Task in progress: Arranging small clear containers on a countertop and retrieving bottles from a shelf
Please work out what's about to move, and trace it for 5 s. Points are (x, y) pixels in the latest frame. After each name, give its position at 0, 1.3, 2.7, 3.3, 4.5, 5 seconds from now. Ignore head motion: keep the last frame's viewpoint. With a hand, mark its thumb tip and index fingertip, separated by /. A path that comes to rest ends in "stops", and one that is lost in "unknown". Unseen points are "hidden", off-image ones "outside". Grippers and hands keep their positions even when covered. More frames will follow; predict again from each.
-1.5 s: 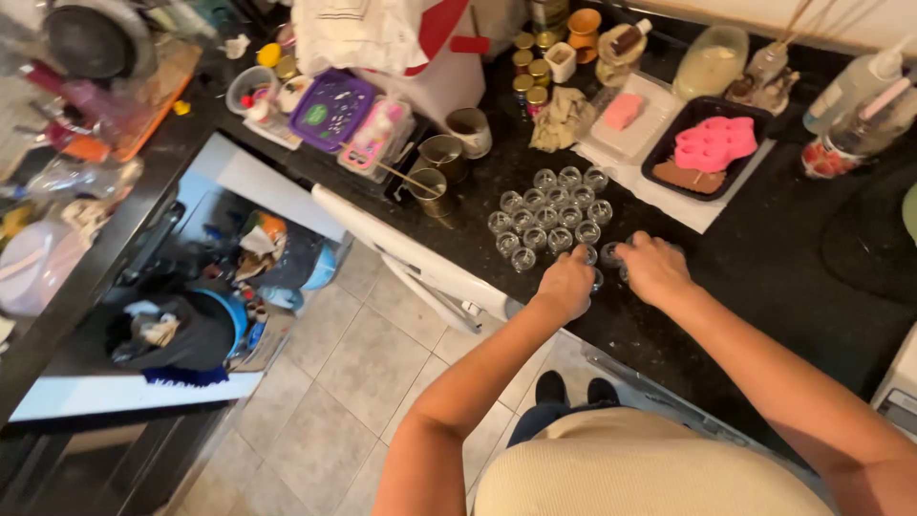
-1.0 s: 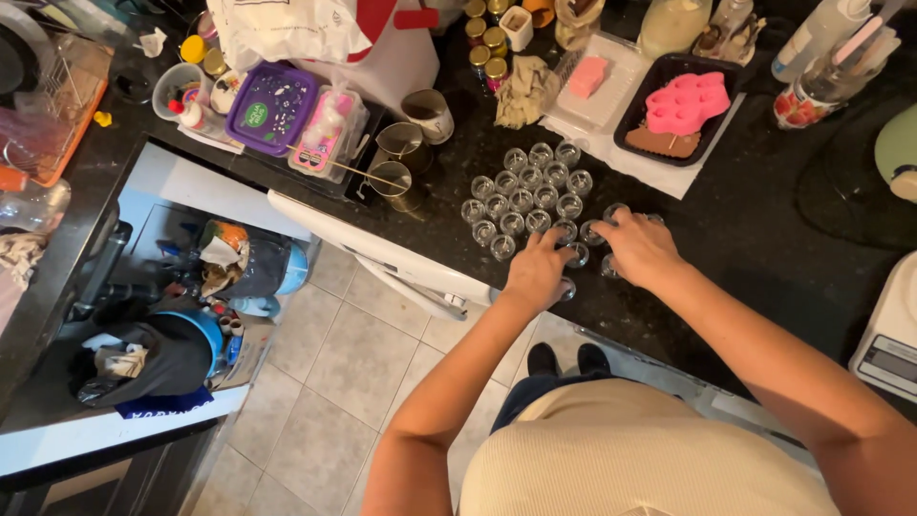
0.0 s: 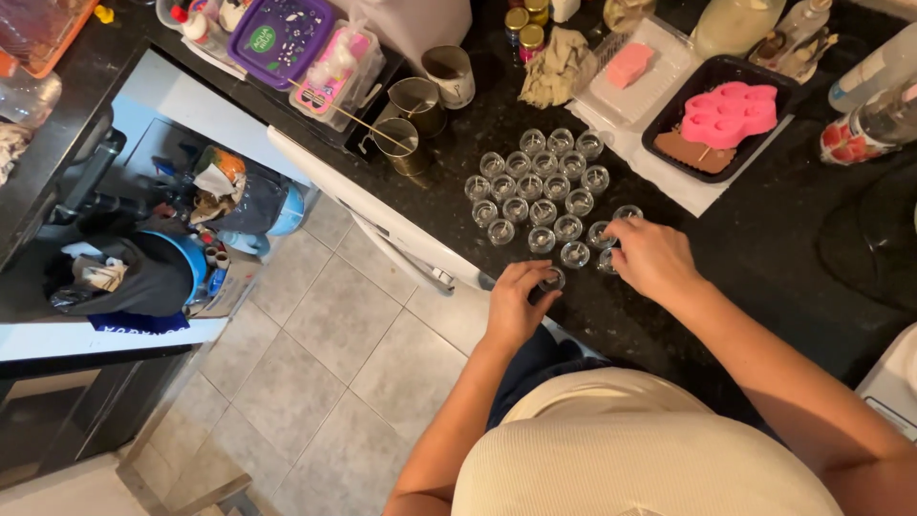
left hand: (558, 293)/(555, 273) (609, 283)/(614, 242) (655, 249)/(660, 236) (665, 243)/(660, 245) (584, 237)/(589, 208) (550, 250)/(554, 239)
right hand: (618, 255)/(612, 236) (618, 270)/(623, 265) (653, 256)/(665, 228) (649, 250)/(671, 229) (648, 253)/(670, 228) (649, 249)/(657, 214)

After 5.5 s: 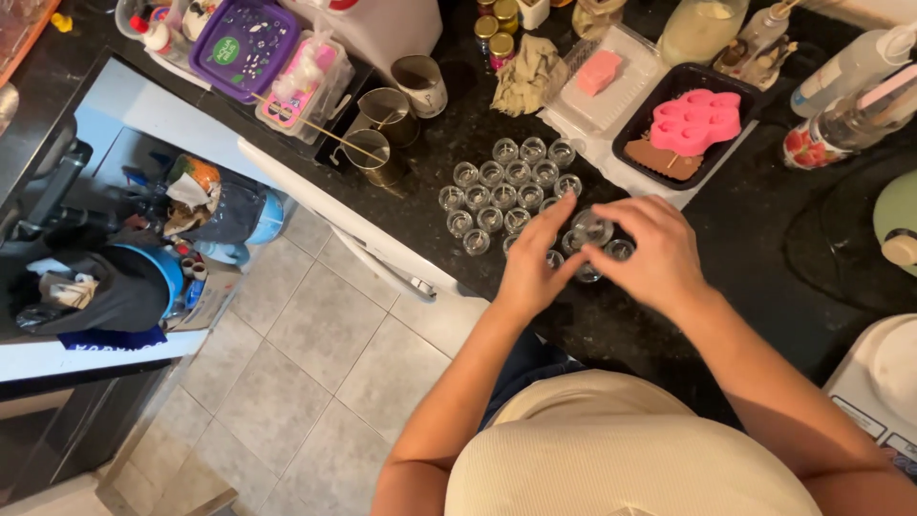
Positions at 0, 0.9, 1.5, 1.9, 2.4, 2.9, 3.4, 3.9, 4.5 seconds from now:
small clear glass jar: (592, 228) (587, 230) (601, 208) (588, 204) stops
small clear glass jar: (572, 242) (572, 242) (572, 242) (572, 242) (569, 222) (630, 227) (659, 215) (648, 193) (587, 230)
left hand: (587, 250)/(576, 201) (597, 233)/(586, 199) (570, 239)/(547, 188) (532, 231)/(523, 204) (562, 247)/(555, 209) (638, 250)/(634, 206) (672, 248)/(664, 187) (653, 224)/(645, 157) (544, 224)/(538, 191)
right hand: (585, 243)/(592, 212) (609, 227)/(604, 232) (605, 221)/(602, 183) (591, 220)/(588, 179) (581, 239)/(575, 210) (640, 226)/(658, 226) (684, 209)/(677, 226) (644, 242)/(666, 156) (579, 244)/(591, 223)

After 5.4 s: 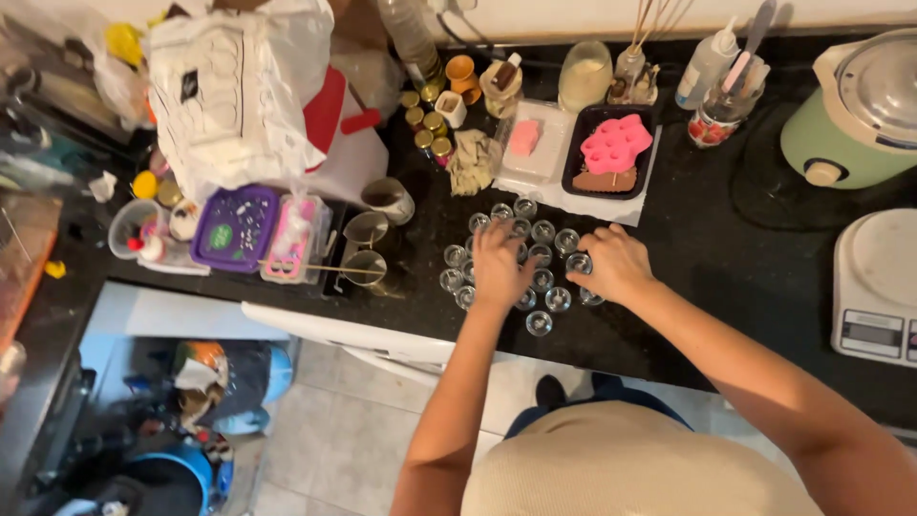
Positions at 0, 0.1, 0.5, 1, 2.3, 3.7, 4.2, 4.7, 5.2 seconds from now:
small clear glass jar: (566, 241) (566, 241) (539, 231) (570, 224) (542, 227) hidden hidden hidden hidden
small clear glass jar: hidden hidden hidden hidden (563, 243) (612, 243) (605, 243) (606, 238) (585, 234)
left hand: (538, 260)/(524, 240) (530, 257)/(516, 240) (526, 266)/(512, 246) (587, 238)/(565, 207) (548, 270)/(522, 250) (637, 253)/(613, 226) (626, 257)/(608, 225) (624, 253)/(608, 223) (602, 234)/(585, 213)
right hand: (573, 277)/(584, 251) (571, 260)/(583, 239) (543, 242)/(534, 221) (582, 228)/(573, 222) (535, 236)/(537, 218) (621, 256)/(625, 238) (614, 244)/(621, 234) (614, 239)/(611, 238) (596, 226)/(593, 233)

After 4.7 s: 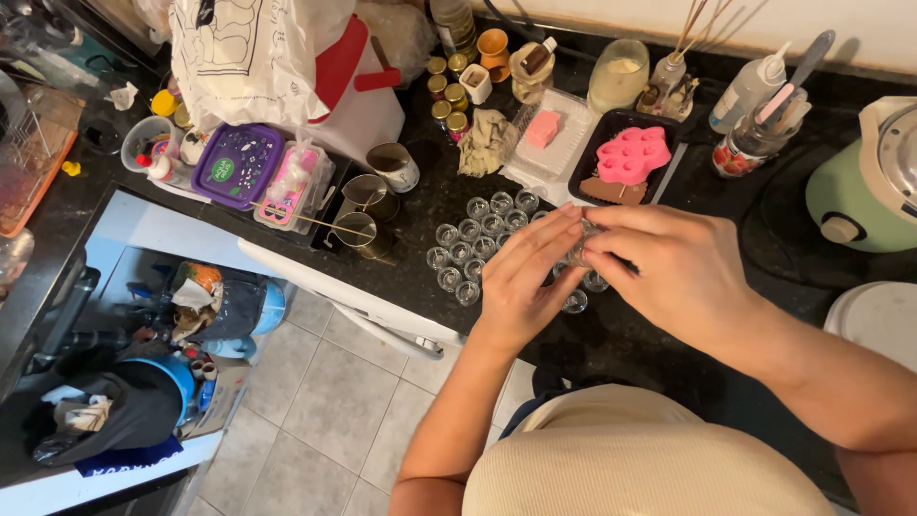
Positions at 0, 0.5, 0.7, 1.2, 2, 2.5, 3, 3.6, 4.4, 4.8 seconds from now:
small clear glass jar: (582, 241) (564, 233) (552, 226) (533, 247) hidden hidden hidden hidden hidden hidden
small clear glass jar: hidden hidden hidden hidden (571, 255) (571, 266) (569, 247) (554, 239) (527, 259) hidden
left hand: (593, 261)/(583, 226) (580, 237)/(565, 211) (567, 236)/(548, 207) (516, 293)/(513, 265) (596, 274)/(565, 238) (587, 278)/(573, 254) (584, 260)/(569, 233) (571, 253)/(554, 225) (502, 300)/(506, 272) (598, 267)/(588, 230)
right hand: (591, 243)/(589, 242) (577, 227)/(573, 234) (558, 243)/(565, 215) (534, 259)/(527, 234) (594, 239)/(574, 232) (586, 281)/(583, 267) (584, 242)/(593, 253) (568, 237)/(563, 241) (533, 271)/(523, 252) (621, 223)/(583, 228)

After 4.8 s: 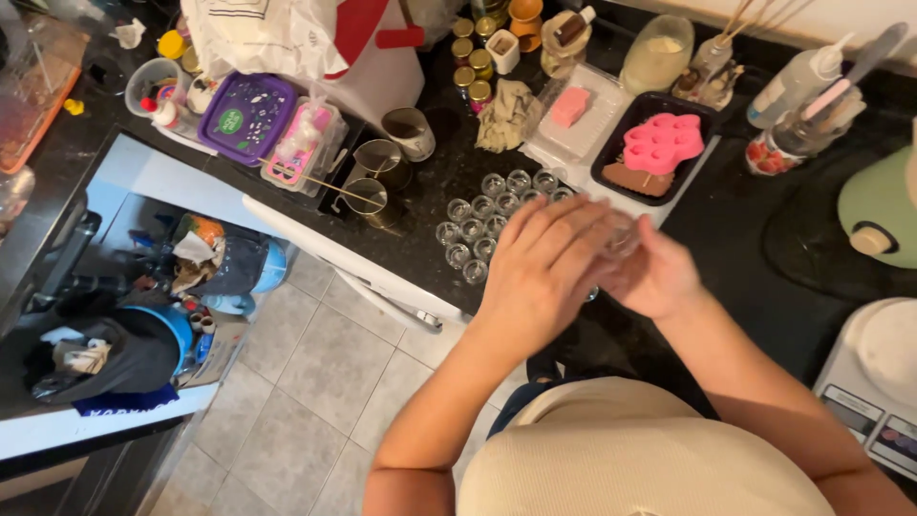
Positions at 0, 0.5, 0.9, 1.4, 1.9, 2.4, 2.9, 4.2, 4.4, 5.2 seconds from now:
small clear glass jar: (616, 236) (669, 240) (669, 237) (667, 231) (629, 272) (610, 270) (547, 257) (568, 245) (579, 254) (572, 272)
left hand: (622, 261)/(617, 221) (651, 262)/(663, 238) (635, 255)/(635, 264) (657, 222)/(660, 224) (614, 260)/(626, 247) (603, 262)/(618, 242) (552, 287)/(538, 226) (531, 281)/(524, 253) (553, 268)/(532, 231) (590, 287)/(571, 239)
right hand: (645, 215)/(604, 217) (700, 236)/(631, 207) (701, 228)/(662, 240) (696, 243)/(643, 210) (587, 288)/(669, 227) (575, 284)/(640, 226) (567, 256)/(549, 241) (583, 253)/(590, 255) (596, 265)/(602, 268) (586, 286)/(592, 264)

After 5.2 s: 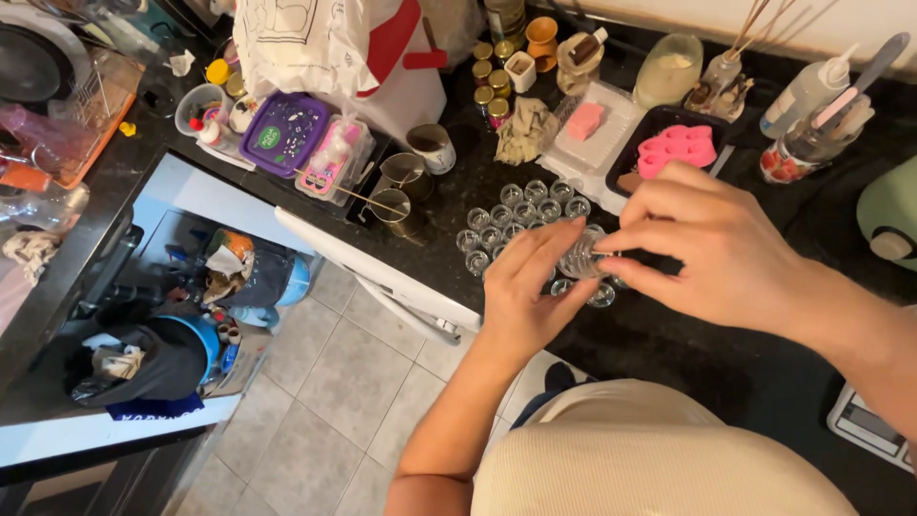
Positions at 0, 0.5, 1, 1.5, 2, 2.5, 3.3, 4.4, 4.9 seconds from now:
small clear glass jar: (583, 255) (571, 248) (533, 242) (531, 250) hidden hidden hidden hidden hidden
small clear glass jar: hidden hidden (492, 272) (497, 278) (581, 252) (588, 251) (499, 284) (557, 262) (569, 265)
left hand: (601, 270)/(581, 224) (589, 262)/(566, 217) (502, 293)/(472, 270) (516, 278)/(487, 274) (589, 259)/(568, 226) (608, 257)/(583, 222) (516, 291)/(492, 270) (576, 275)/(559, 236) (586, 273)/(570, 240)
right hand: (596, 268)/(601, 247) (589, 264)/(583, 237) (530, 249)/(533, 229) (523, 259)/(524, 244) (573, 273)/(575, 225) (590, 277)/(590, 257) (585, 204)/(585, 197) (572, 276)/(578, 268) (580, 263)/(583, 270)

